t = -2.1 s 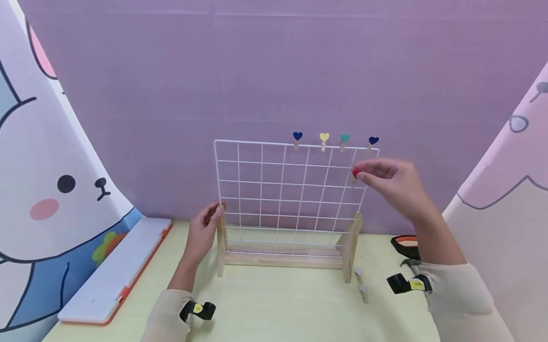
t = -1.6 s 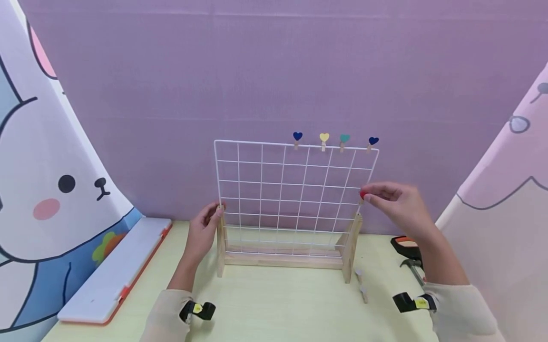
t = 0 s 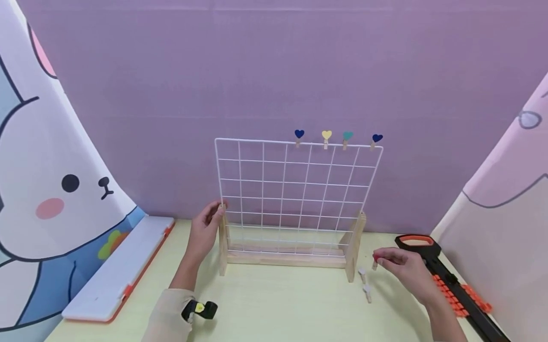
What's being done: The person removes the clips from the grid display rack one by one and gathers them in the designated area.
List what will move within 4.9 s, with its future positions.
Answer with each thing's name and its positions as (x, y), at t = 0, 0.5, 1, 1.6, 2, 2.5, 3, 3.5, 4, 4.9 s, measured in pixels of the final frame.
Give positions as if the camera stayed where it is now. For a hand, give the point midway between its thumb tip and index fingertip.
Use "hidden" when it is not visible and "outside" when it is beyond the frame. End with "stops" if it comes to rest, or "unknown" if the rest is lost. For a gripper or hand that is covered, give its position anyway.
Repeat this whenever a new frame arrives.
red heart clip: (376, 260) (375, 269) (373, 275) stops
right hand: (375, 257) (372, 266) (369, 273) (368, 274) (368, 273) (372, 268) (387, 229) (387, 199) (382, 173) (351, 132)

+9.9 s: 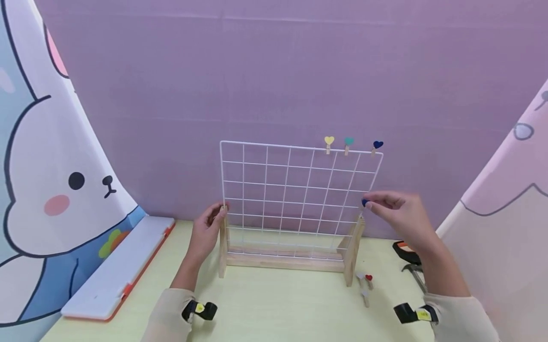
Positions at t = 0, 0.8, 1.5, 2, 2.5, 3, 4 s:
dark blue heart clip: (364, 204) (371, 248) (380, 283) (376, 293) stops
right hand: (364, 203) (371, 246) (377, 280) (373, 292) (371, 293) (371, 293) (382, 276)

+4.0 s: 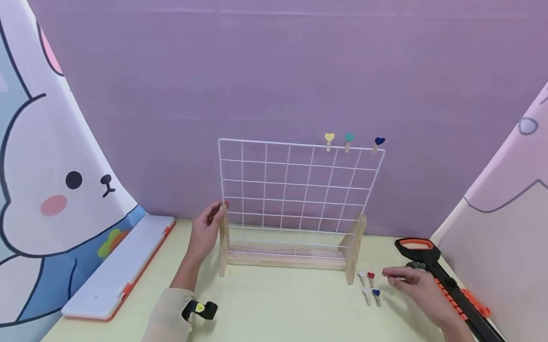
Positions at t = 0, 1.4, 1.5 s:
right hand: (384, 274) (382, 151) (378, 145)

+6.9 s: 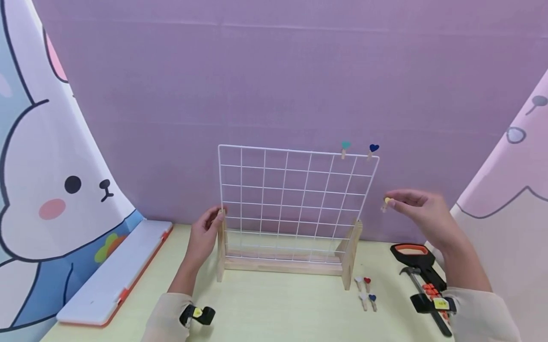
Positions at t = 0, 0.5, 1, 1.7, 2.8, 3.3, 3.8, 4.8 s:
yellow heart clip: (386, 203) (384, 217) (386, 238) (383, 267) (378, 282) stops
right hand: (386, 201) (384, 215) (384, 235) (381, 263) (374, 280) (373, 281) (372, 281) (392, 228)

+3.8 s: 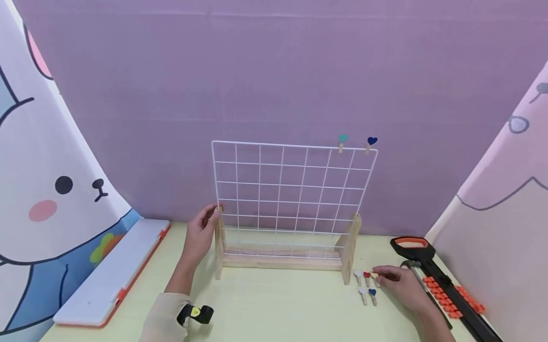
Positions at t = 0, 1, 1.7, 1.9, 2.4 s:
right hand: (372, 276) (392, 223) (394, 161) (391, 147) (373, 131)

